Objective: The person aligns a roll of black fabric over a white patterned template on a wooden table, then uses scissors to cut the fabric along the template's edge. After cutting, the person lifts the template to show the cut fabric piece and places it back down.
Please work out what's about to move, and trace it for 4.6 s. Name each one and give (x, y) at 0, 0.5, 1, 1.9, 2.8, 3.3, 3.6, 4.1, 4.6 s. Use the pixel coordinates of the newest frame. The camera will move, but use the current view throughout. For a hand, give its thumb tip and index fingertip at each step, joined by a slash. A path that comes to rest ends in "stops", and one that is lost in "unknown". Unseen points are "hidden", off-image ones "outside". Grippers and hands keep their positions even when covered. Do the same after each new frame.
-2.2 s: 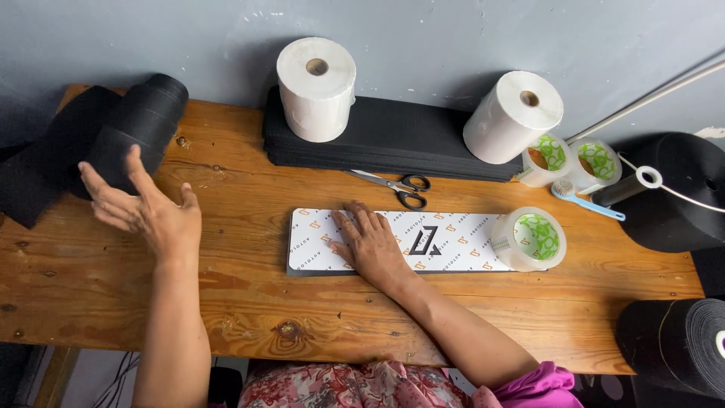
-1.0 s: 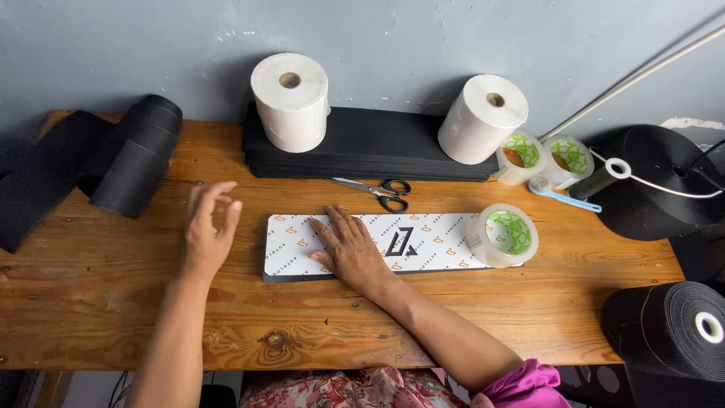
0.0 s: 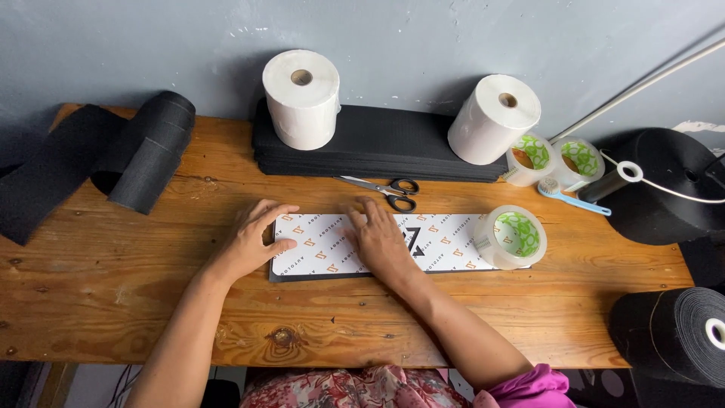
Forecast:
white patterned template with black fabric strip: (401, 244) (396, 244) (396, 244) (396, 241) (387, 235) (376, 229) (376, 225) (361, 224) (354, 224)
black-handled scissors: (384, 190) (384, 190) (384, 192) (403, 194) (566, 239) (575, 243) stops
clear tape roll with green core: (511, 237) (511, 237) (511, 237) (511, 237) (511, 237) (485, 234) (497, 216) (520, 211) (533, 213)
left hand: (298, 245)/(296, 208) (294, 231)/(281, 211) (292, 235)/(279, 216) (291, 227)/(287, 200) (273, 214)/(273, 196) (257, 211)/(252, 180) (260, 206)/(259, 193) (239, 198)/(240, 184) (227, 195)/(223, 183)
right hand: (339, 229)/(342, 210) (398, 205)/(404, 189) (400, 204)/(408, 193) (424, 204)/(426, 195) (578, 254)/(586, 255) (492, 227)/(503, 210) (512, 204)/(521, 204) (539, 206)/(548, 208) (442, 213)/(452, 182)

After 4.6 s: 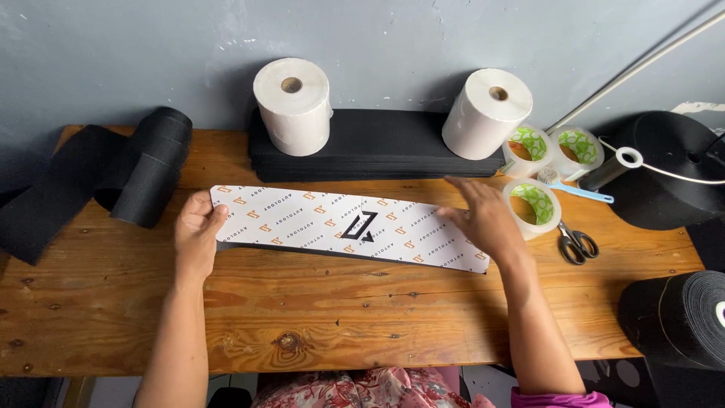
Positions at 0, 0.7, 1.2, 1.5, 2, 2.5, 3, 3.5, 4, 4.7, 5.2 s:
white patterned template with black fabric strip: (352, 227) (359, 201) (359, 206) (361, 207) (363, 211) (360, 201) (350, 212) (350, 211) (351, 216) (347, 222) (347, 212)
left hand: (226, 205)/(222, 193) (241, 214)/(238, 197) (252, 214)/(247, 209) (245, 206)/(243, 199) (240, 208)/(237, 196) (232, 206)/(231, 199) (213, 211)/(211, 208) (217, 210)/(211, 211) (218, 214)/(212, 213) (224, 218)/(221, 212) (211, 217)/(205, 208)
right hand: (439, 211)/(448, 179) (449, 203)/(453, 196) (459, 204)/(465, 196) (477, 210)/(481, 194) (488, 215)/(489, 211) (480, 215)/(485, 203) (473, 210)/(475, 210) (473, 205)/(472, 207) (476, 212)/(477, 214) (468, 218)/(467, 214) (476, 210)/(478, 208)

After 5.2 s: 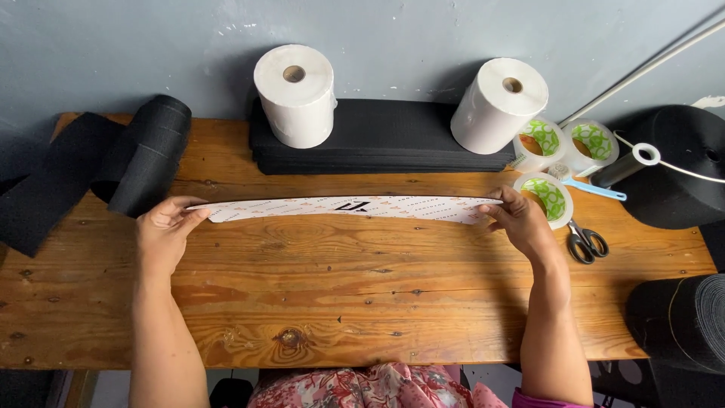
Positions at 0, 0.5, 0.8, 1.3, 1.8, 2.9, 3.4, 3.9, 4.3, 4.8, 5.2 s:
white patterned template with black fabric strip: (349, 206) (350, 207) (350, 206) (349, 203) (350, 215) (354, 216) (354, 204) (354, 205) (354, 208) (355, 214) (354, 221)
left hand: (210, 210)/(203, 200) (206, 210)/(202, 206) (207, 207)/(205, 207) (207, 204)/(204, 203) (208, 212)/(196, 178) (195, 205)/(210, 195) (201, 204)/(200, 213) (208, 199)/(205, 208) (206, 201)/(197, 206) (200, 205)/(189, 195) (211, 210)/(199, 195)
right hand: (483, 206)/(485, 204) (486, 205)/(488, 205) (486, 207)/(487, 205) (483, 202)/(488, 204) (485, 204)/(483, 191) (498, 195)/(481, 186) (507, 199)/(507, 210) (504, 202)/(509, 221) (503, 205)/(509, 214) (506, 209)/(519, 216) (496, 219)/(509, 224)

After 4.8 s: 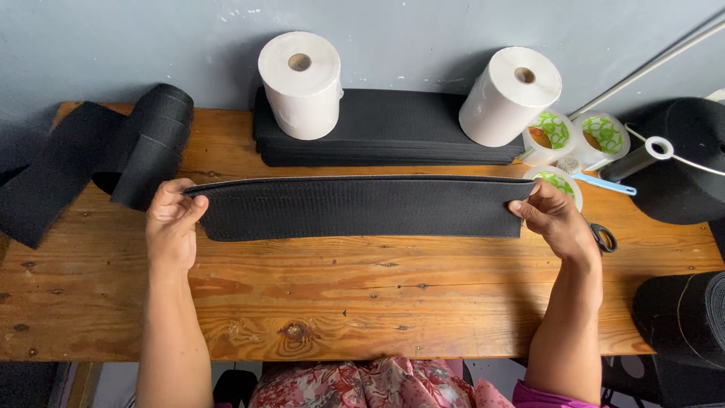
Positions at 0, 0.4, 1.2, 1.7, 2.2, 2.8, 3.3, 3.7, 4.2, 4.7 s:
white patterned template with black fabric strip: (361, 206) (360, 213) (352, 226) (352, 225) (351, 224) (348, 219) (348, 210) (348, 201) (345, 217) (351, 194)
left hand: (204, 197)/(192, 186) (215, 201)/(202, 186) (224, 208)/(219, 195) (224, 208)/(218, 196) (223, 207)/(219, 199) (221, 206)/(218, 201) (214, 194)/(209, 193) (203, 193)/(196, 185) (153, 208)/(180, 194) (219, 212)/(186, 163)
right hand: (514, 203)/(528, 210) (504, 213)/(518, 218) (478, 231)/(489, 216) (479, 230)/(493, 209) (477, 230)/(489, 210) (474, 220)/(481, 214) (480, 211)/(489, 212) (485, 204)/(491, 205) (510, 211)/(507, 204) (500, 196)/(513, 161)

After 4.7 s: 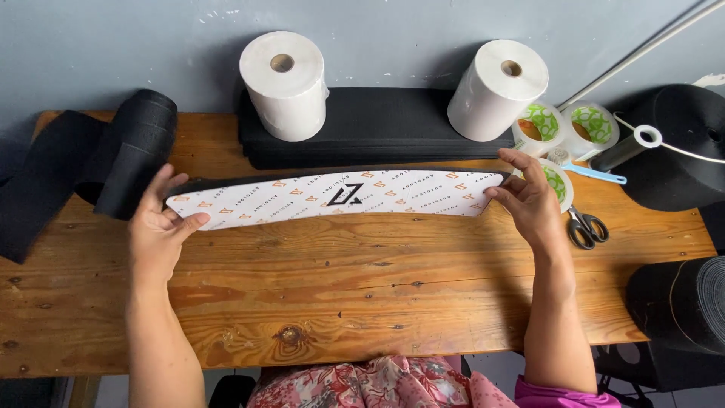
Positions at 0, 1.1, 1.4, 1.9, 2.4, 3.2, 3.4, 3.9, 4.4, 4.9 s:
white patterned template with black fabric strip: (339, 194) (348, 193) (348, 195) (345, 197) (344, 199) (343, 201) (343, 202) (335, 205) (331, 212) (329, 215)
left hand: (205, 218)/(168, 169) (217, 198)/(208, 210) (218, 199)/(207, 209) (213, 199)/(201, 209) (209, 201)/(200, 211) (203, 198)/(197, 198) (202, 197)/(194, 202) (201, 202)/(192, 206) (191, 216)/(186, 219) (190, 218)/(183, 221)
right hand: (489, 190)/(501, 154) (480, 186)/(491, 195) (479, 186)/(489, 198) (478, 188)/(484, 194) (479, 186)/(486, 197) (477, 190)/(485, 200) (476, 190)/(484, 202) (469, 196)/(478, 204) (463, 199)/(483, 209) (461, 201)/(484, 211)

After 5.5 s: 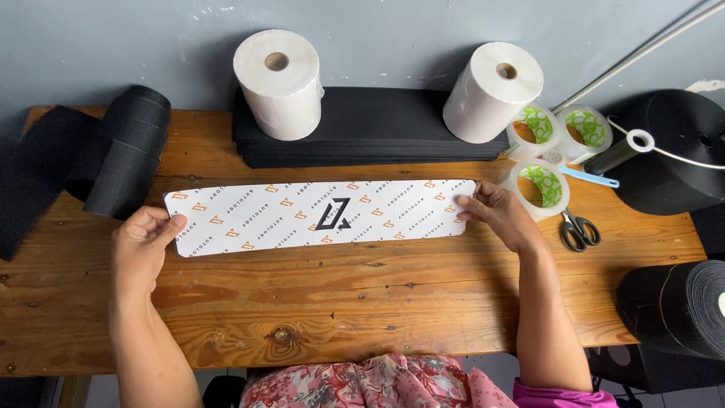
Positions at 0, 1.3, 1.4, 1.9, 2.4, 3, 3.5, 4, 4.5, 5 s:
white patterned template with black fabric strip: (324, 214) (326, 232) (327, 232) (324, 232) (318, 231) stops
left hand: (182, 218)/(175, 221) (194, 232)/(187, 240) (195, 233)/(188, 240) (194, 237)/(175, 229) (395, 245)/(394, 203) (414, 256)/(416, 199) (439, 260)/(438, 192) (436, 258)/(434, 191) (442, 260)/(433, 193) (434, 247)/(436, 198)
right hand: (458, 200)/(469, 206) (452, 204)/(474, 218) (452, 203)/(476, 219) (449, 202)/(459, 206) (447, 206)/(453, 203) (447, 207)/(450, 204) (445, 206)/(448, 204) (446, 205)/(448, 204) (447, 211)/(446, 210) (447, 211)/(447, 210)

